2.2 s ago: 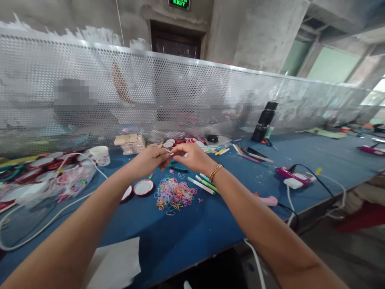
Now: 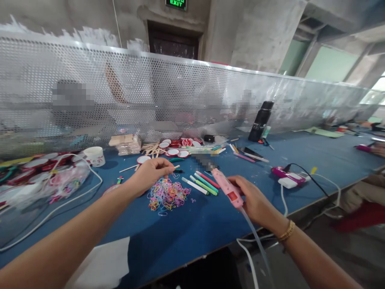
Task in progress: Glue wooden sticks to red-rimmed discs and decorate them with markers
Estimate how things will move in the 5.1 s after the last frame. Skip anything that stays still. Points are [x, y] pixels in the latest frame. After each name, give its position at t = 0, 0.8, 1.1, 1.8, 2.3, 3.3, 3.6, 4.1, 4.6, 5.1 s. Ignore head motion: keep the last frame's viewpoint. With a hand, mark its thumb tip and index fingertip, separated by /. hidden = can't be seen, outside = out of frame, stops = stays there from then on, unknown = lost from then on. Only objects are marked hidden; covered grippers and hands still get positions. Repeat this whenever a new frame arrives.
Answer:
pink hot glue gun: [229, 189] [197, 182] [197, 180] [199, 177] [196, 178] [186, 198] stops
small wooden stick: [176, 166] [172, 184] [180, 192] [179, 190] [176, 189] [161, 177] stops
left hand: [176, 168]/[173, 171] [170, 183]/[168, 185] [177, 194]/[178, 195] [179, 193]/[184, 186] [175, 190]/[178, 185] [159, 178]/[162, 176] stops
right hand: [229, 198]/[225, 182] [186, 195]/[188, 190] [183, 192]/[185, 191] [183, 188]/[185, 190] [183, 185]/[184, 188] [189, 204]/[179, 214] [190, 203]/[183, 219] [190, 203]/[182, 216] [189, 203]/[182, 218] [190, 204]/[178, 211]

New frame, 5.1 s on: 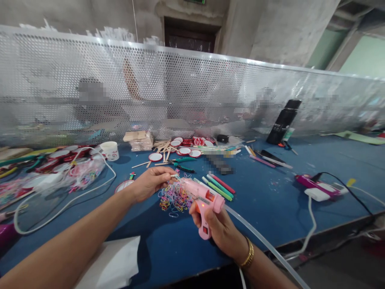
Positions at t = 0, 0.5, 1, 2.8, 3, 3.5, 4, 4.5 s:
pink hot glue gun: [204, 201] [206, 199] [250, 189] [252, 203] stops
small wooden stick: [174, 176] [175, 179] [162, 163] [146, 156] [148, 158] [149, 161] stops
red-rimmed disc with green-tipped stick: [148, 185] [148, 185] [148, 185] [156, 178] [163, 168] [153, 186] stops
left hand: [172, 177]/[174, 175] [173, 180]/[175, 179] [159, 164]/[164, 164] [142, 157]/[148, 155] [144, 158]/[151, 157] [147, 159]/[151, 159] stops
right hand: [206, 208]/[191, 213] [208, 206]/[190, 209] [260, 196]/[254, 193] [154, 186]/[158, 173] [164, 179]/[166, 159] [159, 198]/[156, 182] stops

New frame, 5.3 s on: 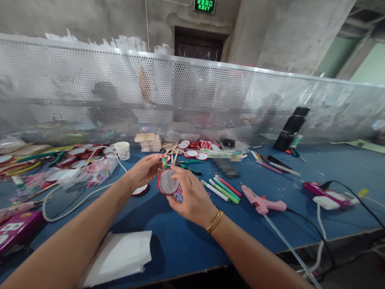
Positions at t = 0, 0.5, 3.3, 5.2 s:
red-rimmed disc with green-tipped stick: [168, 182] [178, 174] [146, 173] [148, 157]
red-rimmed disc with green-tipped stick: [140, 189] [140, 189] [146, 179] [148, 161]
left hand: [161, 157]/[166, 157] [166, 161]/[170, 163] [142, 186]/[148, 173] unknown
right hand: [172, 194]/[170, 180] [180, 185]/[180, 170] [182, 183]/[184, 171] [178, 190]/[179, 176]

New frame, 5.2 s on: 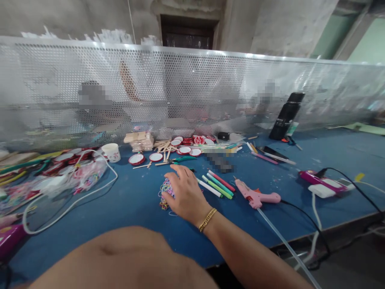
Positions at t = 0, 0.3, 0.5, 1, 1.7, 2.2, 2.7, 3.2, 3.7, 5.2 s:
pink hot glue gun: [254, 196] [254, 196] [254, 196] [251, 194] [220, 193] [217, 196] [216, 202] [220, 217] [209, 223] [208, 217]
right hand: [166, 192]/[166, 177] [169, 186]/[168, 177] [177, 183]/[175, 175] [269, 194]/[263, 192] [236, 196]/[225, 190] [233, 200]/[221, 195] [233, 204]/[222, 199] [237, 213]/[225, 207] [228, 216]/[218, 213] [230, 207]/[223, 209]

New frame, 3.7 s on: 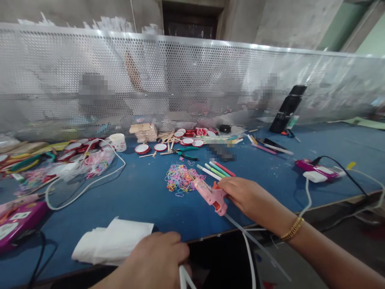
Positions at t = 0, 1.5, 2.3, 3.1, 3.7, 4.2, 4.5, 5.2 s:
pink hot glue gun: [212, 195] [211, 188] [251, 182] [247, 187] [247, 185] [261, 192] stops
right hand: [228, 194]/[219, 192] [229, 186]/[223, 189] [268, 184]/[258, 184] [265, 186]/[253, 184] [264, 187]/[255, 181] [255, 178]/[247, 172] [222, 172]/[219, 175] [199, 150]/[198, 152]

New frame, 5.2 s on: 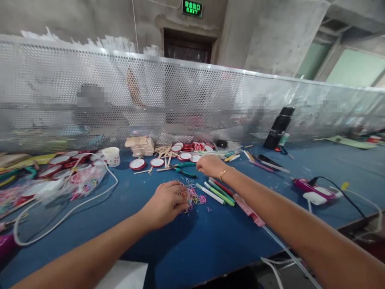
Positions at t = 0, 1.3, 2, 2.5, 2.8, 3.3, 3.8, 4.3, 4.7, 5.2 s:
red-rimmed white disc: hidden hidden [172, 177] [171, 153] [150, 144] [158, 164] [164, 178] [162, 182] [165, 185] [170, 194]
white paper tissue: [123, 275] [123, 275] [123, 275] [123, 275] outside outside stops
left hand: [188, 206]/[190, 207] [182, 191]/[181, 194] [178, 171]/[177, 164] [175, 152]/[170, 141] [152, 138]/[145, 129] [158, 156]/[160, 151] [170, 174]/[170, 169] [168, 181]/[167, 172] [170, 184]/[174, 174] [173, 190]/[179, 185]
right hand: [200, 168]/[199, 170] [186, 155]/[186, 156] [187, 180]/[183, 177] [179, 183]/[177, 184] outside/[139, 260] [156, 236]/[152, 234] [185, 184]/[180, 186] [179, 190]/[177, 189] [179, 189]/[178, 188] [179, 182]/[179, 182]

